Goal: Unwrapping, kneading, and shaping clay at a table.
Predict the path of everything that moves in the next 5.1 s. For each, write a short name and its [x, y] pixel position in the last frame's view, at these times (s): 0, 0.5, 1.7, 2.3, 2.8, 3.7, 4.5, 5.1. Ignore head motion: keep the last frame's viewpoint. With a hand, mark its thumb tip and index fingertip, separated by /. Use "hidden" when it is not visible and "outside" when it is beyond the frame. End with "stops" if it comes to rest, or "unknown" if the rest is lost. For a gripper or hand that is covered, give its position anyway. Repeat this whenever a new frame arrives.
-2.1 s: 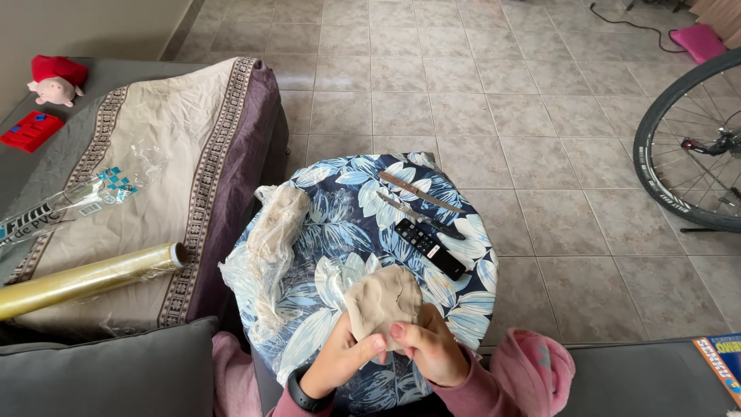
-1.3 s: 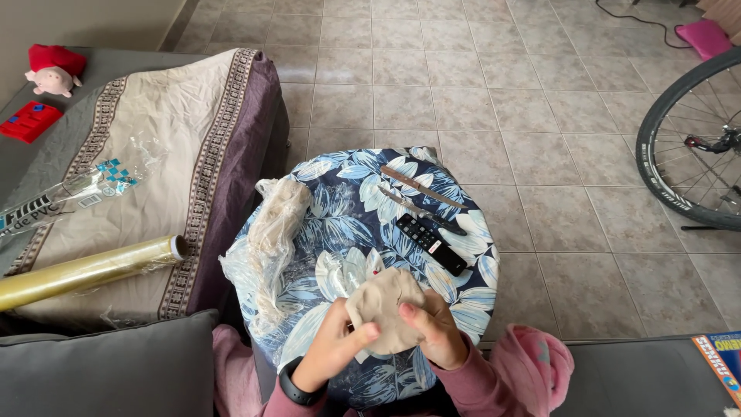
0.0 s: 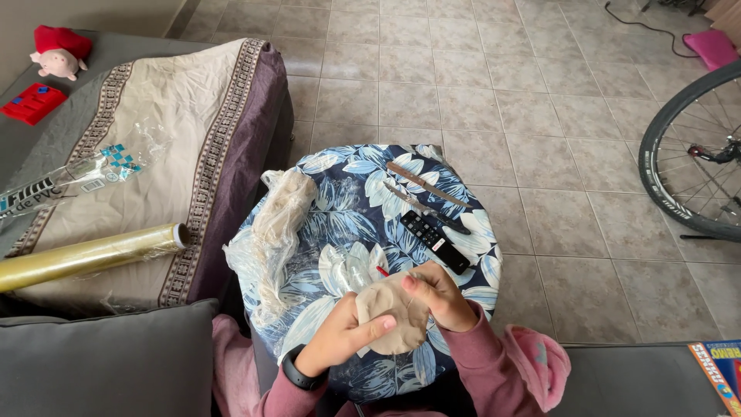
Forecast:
flattened piece of beige clay: [393, 315] [390, 320] [391, 314] [380, 302] [371, 300] [374, 289] [379, 317] [385, 320]
left hand: [388, 322]/[379, 328] [378, 305]/[349, 324] [388, 328]/[373, 337] [368, 313]/[373, 325] [348, 298]/[353, 321] [367, 313]/[381, 312] [357, 304]/[339, 326] [359, 303]/[342, 322]
right hand: [405, 282]/[429, 301] [403, 288]/[426, 305] [406, 298]/[411, 305] [400, 318]/[384, 298] [404, 311]/[402, 329] [395, 326]/[384, 325] [398, 323]/[386, 310] [403, 306]/[422, 316]

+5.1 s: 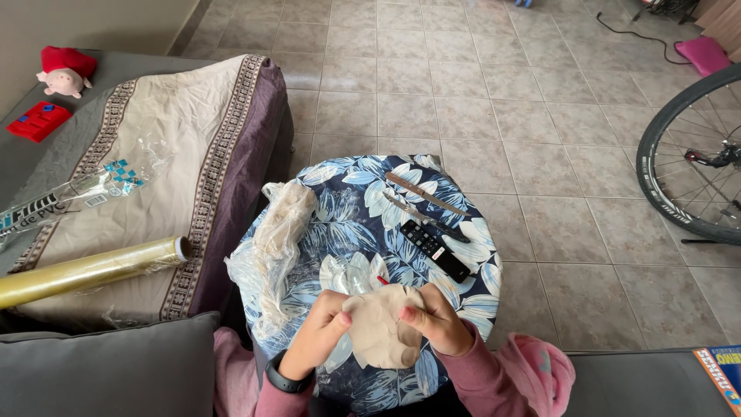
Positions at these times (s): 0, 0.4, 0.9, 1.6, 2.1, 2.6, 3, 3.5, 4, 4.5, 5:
flattened piece of beige clay: [383, 327] [379, 338] [386, 336] [381, 311] [364, 302] [345, 276] [351, 278] [361, 283] [366, 283] [324, 318] [326, 336]
left hand: [357, 310]/[341, 330] [368, 319]/[351, 341] [386, 334]/[380, 312] [368, 307]/[361, 309] [361, 310]/[355, 291] [348, 292]/[336, 269] [356, 298]/[340, 274] [360, 300]/[347, 274] [365, 295]/[355, 274] [307, 278]/[349, 259] [360, 361]/[372, 318]
right hand: [401, 312]/[421, 322] [397, 310]/[421, 319] [390, 307]/[417, 321] [384, 314]/[404, 327] [428, 278]/[406, 279] [412, 303]/[384, 279] [428, 301]/[394, 277] [397, 290]/[381, 266] [393, 282]/[396, 297] [336, 373]/[328, 321] [330, 385]/[316, 361]

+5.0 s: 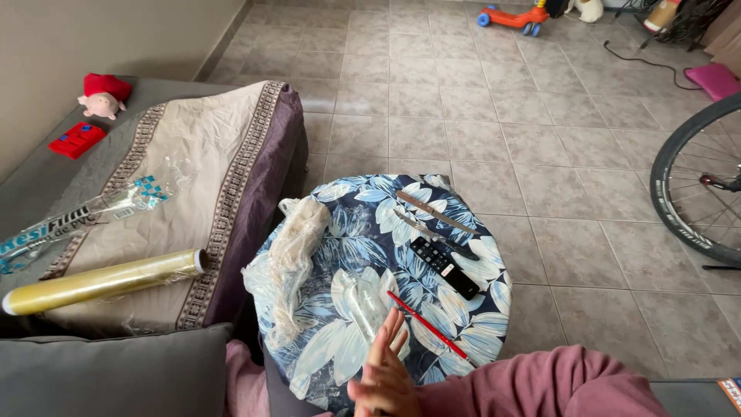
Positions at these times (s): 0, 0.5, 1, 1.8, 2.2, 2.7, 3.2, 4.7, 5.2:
flattened piece of beige clay: [342, 345] [346, 363] [398, 415] [402, 384] [389, 382] [407, 375] [383, 374] [372, 397] [366, 391]
left hand: [373, 374]/[386, 330] [312, 333]/[331, 260] [390, 413]/[397, 392] [374, 394]/[396, 317] [356, 368]/[360, 305] [389, 378]/[406, 320] [361, 326]/[379, 292] unknown
right hand: [345, 394]/[332, 369] [390, 292]/[360, 247] [378, 353]/[364, 354] [388, 327]/[387, 339] [382, 307]/[383, 329] [375, 294]/[345, 331] [399, 327]/[340, 320] [353, 343]/[343, 356] [345, 324]/[333, 359]

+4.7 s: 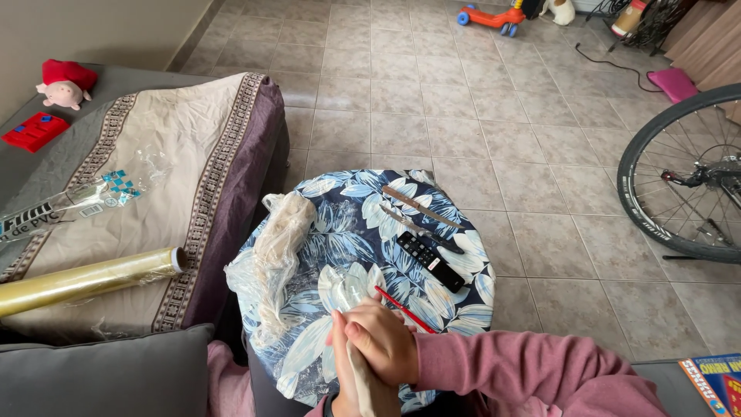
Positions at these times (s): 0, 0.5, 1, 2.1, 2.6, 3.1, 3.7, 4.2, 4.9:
flattened piece of beige clay: [366, 382] [359, 378] [364, 404] [286, 339] [400, 347] [356, 369] [391, 393] [395, 373] [397, 373]
right hand: [346, 329]/[336, 344] [337, 310]/[325, 347] [336, 366]/[346, 388] [416, 239]/[412, 199] [396, 286]/[350, 292] [394, 334]/[349, 289] [373, 306]/[325, 298] [380, 285]/[361, 314] [381, 289]/[364, 314]

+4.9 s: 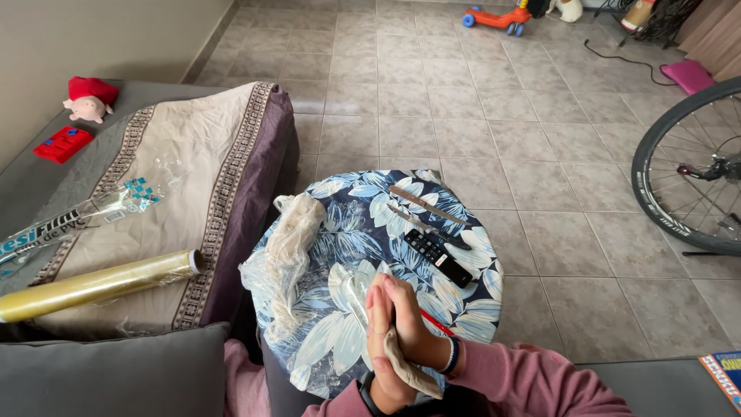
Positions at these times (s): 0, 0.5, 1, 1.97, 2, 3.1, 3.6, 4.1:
flattened piece of beige clay: [405, 366] [390, 335] [408, 393] [403, 357] [401, 356] [345, 321] [339, 323] [378, 253]
left hand: [364, 331]/[372, 276] [350, 306]/[357, 253] [381, 359]/[372, 349] [380, 336]/[379, 273] [372, 331]/[375, 273] [300, 287]/[334, 244] [300, 272]/[330, 224] [311, 271]/[336, 266]
right hand: [387, 284]/[372, 309] [382, 274]/[356, 264] [396, 321]/[371, 300] [397, 281]/[372, 286] [394, 279]/[372, 276] [372, 301]/[346, 256] [349, 370]/[340, 342] [411, 233]/[388, 239]

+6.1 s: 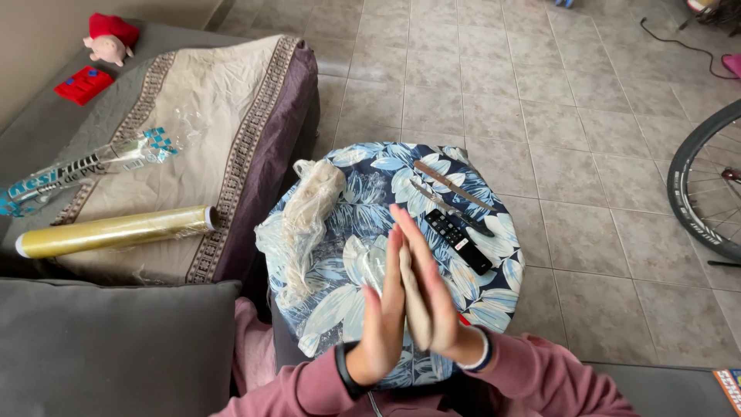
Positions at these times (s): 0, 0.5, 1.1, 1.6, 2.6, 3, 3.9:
flattened piece of beige clay: [415, 301] [383, 356] [412, 349] [402, 312] [373, 294] [395, 275] [388, 269]
left hand: [366, 288]/[399, 237] [410, 353]/[391, 290] [378, 331]/[399, 262] [356, 287]/[406, 247] [325, 258]/[361, 205] [388, 274]/[381, 255] [377, 267]/[377, 259]
right hand: [435, 271]/[399, 228] [381, 314]/[354, 256] [405, 253]/[364, 241] [410, 236]/[377, 232] [400, 262]/[382, 248] [429, 252]/[423, 262] [412, 268]/[415, 283]

